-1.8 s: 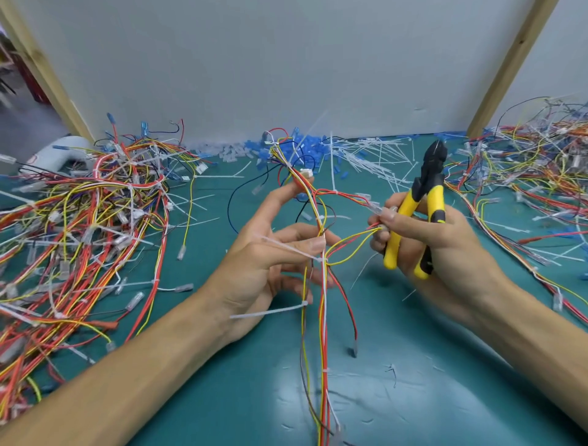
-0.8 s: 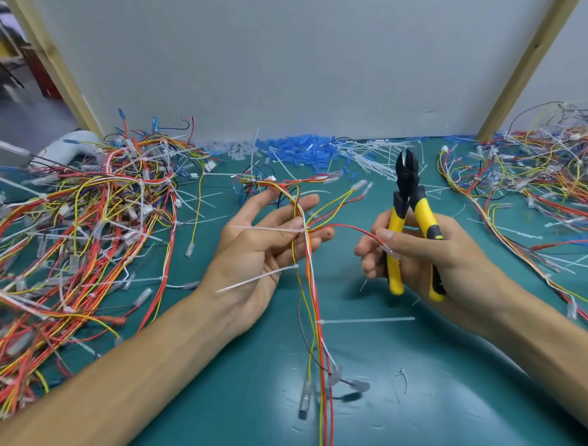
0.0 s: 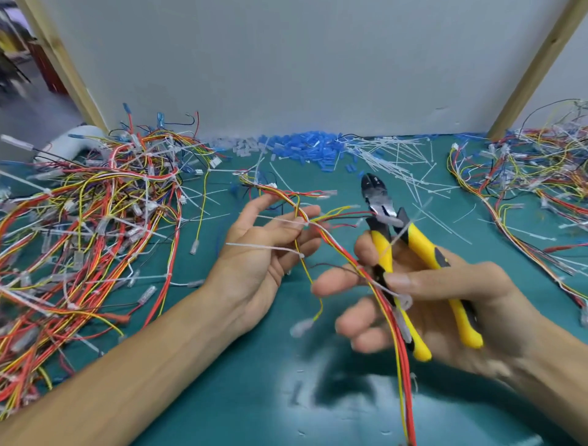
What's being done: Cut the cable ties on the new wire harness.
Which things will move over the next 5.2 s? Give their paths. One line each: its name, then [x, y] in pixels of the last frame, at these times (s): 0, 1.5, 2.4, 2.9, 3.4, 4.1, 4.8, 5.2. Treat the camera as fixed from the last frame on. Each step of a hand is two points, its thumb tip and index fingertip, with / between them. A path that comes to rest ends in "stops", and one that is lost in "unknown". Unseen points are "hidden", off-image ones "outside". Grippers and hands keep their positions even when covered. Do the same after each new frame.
yellow and black wire cutters: [401, 241] [417, 226] [439, 221] [436, 222] [420, 243] [443, 209] [454, 206] [438, 219]
multicolored wire harness with cable ties: [331, 241] [330, 227] [293, 245] [266, 253] [280, 217] [290, 249] [341, 280] [343, 286]
left hand: [303, 228]/[289, 194] [265, 195]/[264, 172] [273, 213]/[263, 169] [277, 172]/[279, 179] [285, 189]/[293, 180] [316, 200]/[320, 199] [359, 257]/[364, 250] [367, 249]/[357, 204]
right hand: [396, 323]/[376, 294] [413, 275]/[361, 233] [411, 223]/[410, 215] [422, 224]/[392, 221] [411, 211]/[370, 243] [406, 221]/[417, 247] [403, 225]/[410, 242] [393, 244]/[402, 260]

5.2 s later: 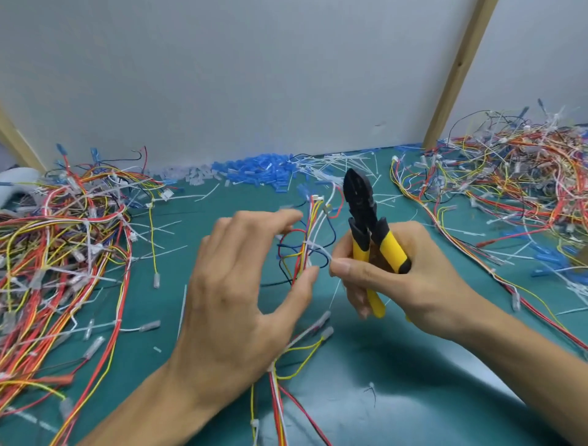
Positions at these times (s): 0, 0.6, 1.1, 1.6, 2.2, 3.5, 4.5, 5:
yellow and black wire cutters: [371, 234] [375, 230] [376, 223] [356, 253] [354, 263] [346, 273] [346, 276] [348, 269]
multicolored wire harness with cable ties: [292, 308] [275, 337] [250, 318] [250, 331] [253, 335] [252, 345] [258, 351] [252, 354]
left hand: [311, 269]/[298, 227] [302, 263]/[300, 241] [278, 247]/[288, 252] [289, 263]/[291, 270] [295, 278]/[301, 276] [294, 272]/[290, 283] [298, 277]/[293, 290] [299, 277]/[295, 288]
right hand: [335, 261]/[345, 275] [357, 235]/[362, 252] [372, 247]/[367, 219] [367, 269]/[349, 244] [367, 279]/[360, 274] [359, 293]/[333, 285] [356, 299]/[351, 289] [361, 297]/[335, 278]

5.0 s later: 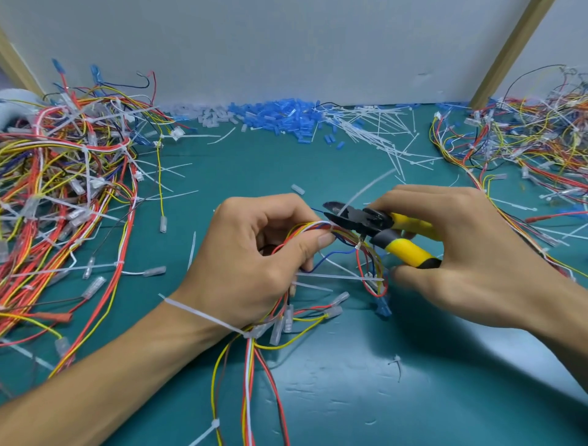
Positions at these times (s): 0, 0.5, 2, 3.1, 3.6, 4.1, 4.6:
multicolored wire harness with cable ties: [268, 315] [271, 317] [268, 324] [269, 334] stops
left hand: [328, 235]/[322, 247] [332, 238]/[323, 252] [330, 239]/[320, 255] [337, 242]/[320, 256] [338, 246]/[315, 262] stops
right hand: [397, 265]/[369, 240] [406, 262]/[391, 256] [373, 256]/[383, 247] [384, 258]/[409, 253] [388, 261]/[410, 259] [387, 260]/[407, 257] [394, 258]/[410, 254]

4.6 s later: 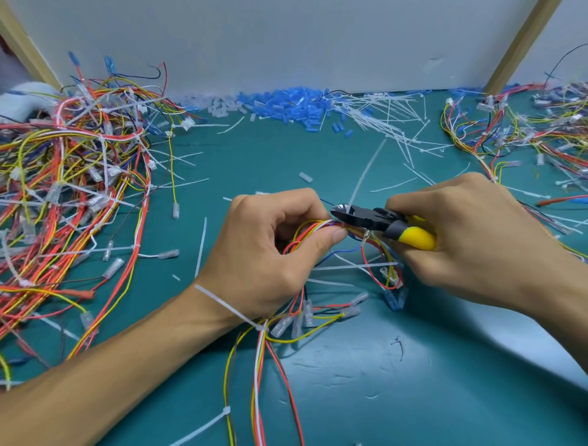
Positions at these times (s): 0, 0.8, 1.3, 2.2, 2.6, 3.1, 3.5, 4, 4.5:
right hand: [399, 242]/[415, 239] [399, 244]/[410, 235] [403, 248]/[416, 237] [420, 245]/[419, 234] [416, 244]/[408, 229] [423, 239]/[419, 228] [417, 238]/[428, 235] [423, 240]/[434, 229] [430, 240]/[435, 225]

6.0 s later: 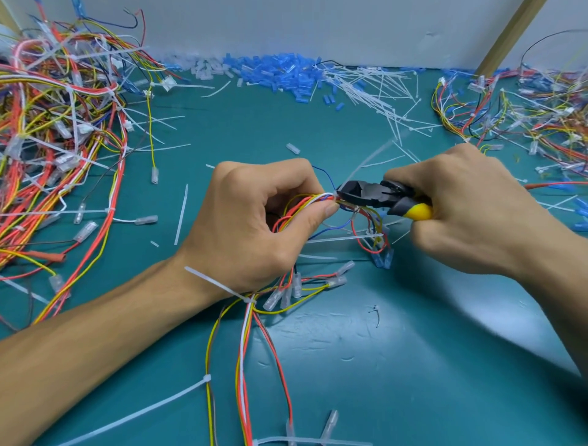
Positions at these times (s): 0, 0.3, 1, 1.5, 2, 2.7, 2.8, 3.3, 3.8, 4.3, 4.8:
yellow and black wire cutters: [390, 198] [390, 197] [375, 199] [378, 197] [381, 199] [381, 203] [386, 207] [378, 214] [369, 213] [365, 213] [378, 197]
multicolored wire harness with cable ties: [268, 290] [267, 289] [266, 288] [266, 290] [265, 287] [264, 291] [266, 295] [266, 296] [266, 297] [265, 295] [260, 281]
left hand: [329, 198]/[310, 214] [330, 196]/[308, 213] [329, 202]/[309, 215] [329, 202]/[305, 214] [332, 202]/[311, 215] [330, 205]/[310, 217] [332, 210]/[311, 222] [339, 217]/[318, 227] [335, 214]/[317, 224] [334, 213]/[315, 225] [326, 196]/[311, 206]
right hand: [420, 211]/[422, 201] [423, 212]/[427, 202] [403, 222]/[399, 208] [408, 218]/[407, 205] [409, 215]/[415, 208] [419, 222]/[419, 215] [421, 224]/[423, 217] [415, 230]/[416, 221] [409, 237]/[410, 223] [403, 237]/[399, 227] [399, 212]/[392, 204]

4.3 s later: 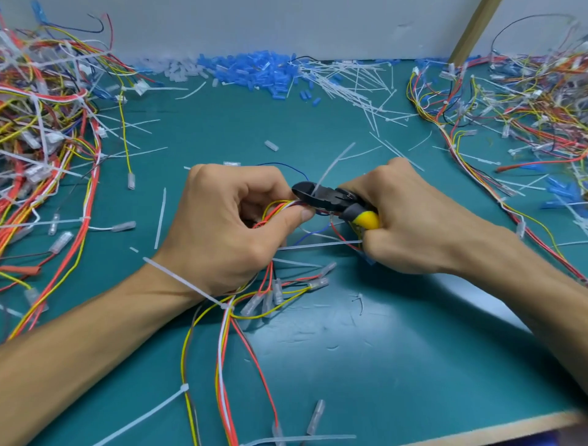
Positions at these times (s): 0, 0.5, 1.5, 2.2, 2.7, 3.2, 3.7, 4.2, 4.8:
yellow and black wire cutters: [342, 204] [352, 187] [353, 185] [346, 194] [373, 149] [360, 158] [361, 145] [337, 182] [341, 185]
multicolored wire harness with cable ties: [246, 292] [240, 278] [239, 279] [243, 277] [238, 230] [239, 202] [239, 200] [238, 212] [239, 221]
left hand: [310, 206]/[293, 219] [300, 189]/[286, 200] [301, 191]/[284, 206] [303, 195]/[286, 207] [260, 167]/[277, 162] [239, 142]/[243, 102] [261, 134]/[236, 87] [265, 161]/[265, 112] [272, 165]/[265, 112]
right hand: [379, 225]/[376, 216] [372, 201]/[367, 194] [373, 207]/[367, 196] [369, 217]/[368, 212] [382, 179]/[383, 169] [362, 193]/[367, 166] [334, 162]/[345, 165] [321, 200]/[330, 192] [335, 205]/[358, 207]

